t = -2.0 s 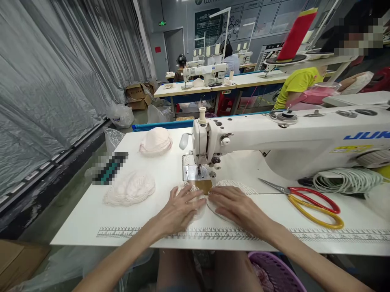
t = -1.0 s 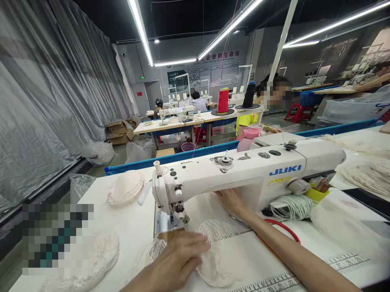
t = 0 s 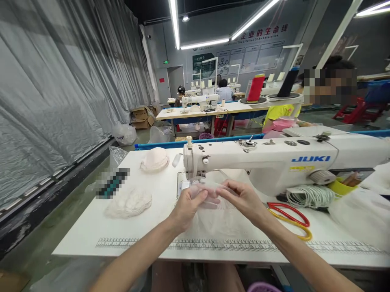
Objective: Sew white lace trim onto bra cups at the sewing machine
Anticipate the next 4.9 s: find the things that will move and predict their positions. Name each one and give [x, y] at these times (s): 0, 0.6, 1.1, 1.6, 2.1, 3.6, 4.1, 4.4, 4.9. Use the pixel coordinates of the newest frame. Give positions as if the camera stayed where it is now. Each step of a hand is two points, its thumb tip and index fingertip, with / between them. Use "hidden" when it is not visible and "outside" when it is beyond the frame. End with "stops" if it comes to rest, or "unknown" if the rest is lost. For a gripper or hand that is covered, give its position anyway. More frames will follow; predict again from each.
sheer white mesh piece: [212, 207] [202, 241] [205, 251] [200, 269] [185, 261] [180, 218] stops
sheer white mesh piece: hidden hidden hidden hidden hidden [231, 187] [234, 188] [260, 187] [323, 280]
left hand: [212, 191]/[215, 194] [193, 214]/[197, 217] [200, 236]/[201, 242] [198, 251]/[192, 265] [172, 243]/[174, 223] [224, 188]/[231, 189] [229, 181]/[236, 179] [240, 177]/[242, 176] [291, 220]/[294, 233]
right hand: [215, 189]/[221, 198] [209, 207]/[217, 216] [204, 224]/[207, 230] [210, 249]/[204, 234] [186, 227]/[191, 241] [226, 172]/[228, 171] [240, 175]/[232, 172] [299, 197]/[281, 188] [376, 283]/[354, 268]

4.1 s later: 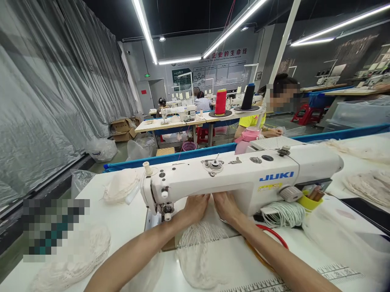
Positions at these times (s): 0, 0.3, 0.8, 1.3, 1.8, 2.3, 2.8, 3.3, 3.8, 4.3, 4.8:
white lace cup panel: [148, 272] [148, 272] [148, 272] [148, 272] [148, 272] [148, 272] [149, 262] [160, 263] [159, 262] [165, 264] [163, 263]
white lace cup panel: [202, 254] [202, 254] [202, 254] [202, 254] [202, 254] [208, 251] [201, 244] [218, 231] stops
sheer white mesh piece: [146, 276] [146, 276] [146, 276] [146, 276] [146, 276] [146, 276] [142, 274] [153, 280] [152, 274] [159, 277] [157, 274]
sheer white mesh piece: [211, 209] [234, 211] outside outside outside [218, 252] [207, 246] [224, 237] stops
left hand: [204, 203]/[211, 199] [214, 199]/[217, 196] [261, 281]/[269, 287] outside outside [190, 236]/[192, 233] [164, 242]/[169, 231] [143, 268]/[145, 268] [146, 233]/[147, 245] [149, 239]/[153, 233] [149, 238]/[155, 233]
right hand: [215, 194]/[208, 191] [268, 232]/[249, 222] outside outside [212, 277]/outside [237, 229]/[239, 225] [199, 274]/[195, 252] [162, 247]/[164, 231] [161, 234]/[163, 242] [165, 231]/[165, 234] [163, 232]/[161, 230]

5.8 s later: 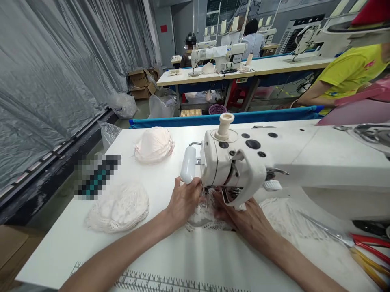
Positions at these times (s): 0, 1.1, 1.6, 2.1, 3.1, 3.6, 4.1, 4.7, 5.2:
white lace cup panel: [205, 213] [206, 203] [204, 205] [203, 197] [198, 190] [197, 188] [197, 239] [197, 260] outside
sheer white mesh piece: [205, 221] [206, 213] [204, 211] [203, 203] [194, 190] [193, 188] [194, 256] [194, 278] outside
left hand: [199, 190]/[199, 196] [205, 216]/[209, 223] [205, 222]/[210, 225] [207, 215]/[211, 216] [199, 206]/[207, 205] [199, 198]/[201, 191] [199, 233]/[194, 229] [183, 291]/[179, 256] outside
right hand: [218, 204]/[214, 198] [221, 224]/[214, 223] [222, 228]/[215, 232] [214, 234]/[214, 215] [218, 219]/[213, 208] [218, 213]/[213, 202] [210, 217]/[213, 203] [200, 281]/[210, 270] outside

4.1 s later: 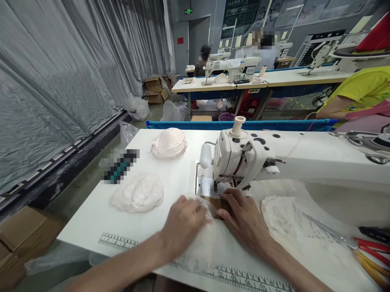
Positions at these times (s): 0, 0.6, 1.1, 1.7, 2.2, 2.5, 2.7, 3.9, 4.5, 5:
white lace cup panel: [204, 231] [202, 257] outside outside outside outside outside outside outside outside
sheer white mesh piece: [203, 242] [202, 262] outside outside outside outside outside outside outside outside
left hand: [209, 219]/[205, 216] [198, 254]/[193, 232] outside outside outside outside outside outside outside outside
right hand: [220, 208]/[222, 198] [211, 250]/[219, 245] outside outside outside outside outside outside outside outside

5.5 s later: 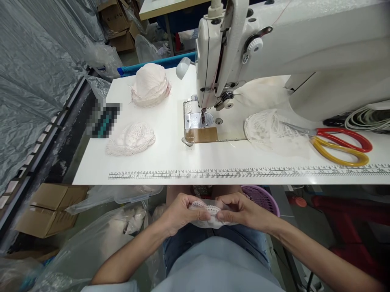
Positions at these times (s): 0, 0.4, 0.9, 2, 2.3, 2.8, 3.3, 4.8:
white lace cup panel: [207, 214] [250, 252] [222, 201] [198, 133] [201, 133] [197, 131] [200, 127] [189, 124]
sheer white mesh piece: [207, 217] [255, 256] [227, 206] [196, 146] [199, 144] [196, 134] [199, 130] [184, 126]
left hand: [215, 214]/[210, 215] [231, 226]/[224, 223] [231, 192]/[227, 189] [194, 117]/[198, 119] [199, 124]/[201, 128] [194, 118]/[196, 125] [197, 118]/[202, 123] [199, 141]/[204, 142]
right hand: [217, 217]/[219, 221] [252, 228]/[245, 228] [236, 187]/[224, 192] [213, 129]/[206, 135] [212, 129]/[206, 136] [216, 122]/[208, 124] [218, 123]/[209, 126] [211, 127]/[209, 124]

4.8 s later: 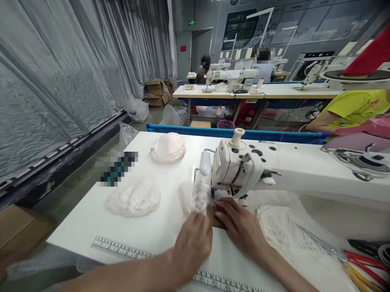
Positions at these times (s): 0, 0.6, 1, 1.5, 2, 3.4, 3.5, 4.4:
white lace cup panel: [199, 199] [204, 267] outside outside outside outside outside outside
sheer white mesh piece: [193, 200] [202, 273] outside outside outside outside outside outside
left hand: [207, 227]/[212, 228] [212, 241]/[205, 241] outside outside outside outside outside outside
right hand: [221, 211]/[218, 204] [220, 241]/[214, 242] outside outside outside outside outside outside

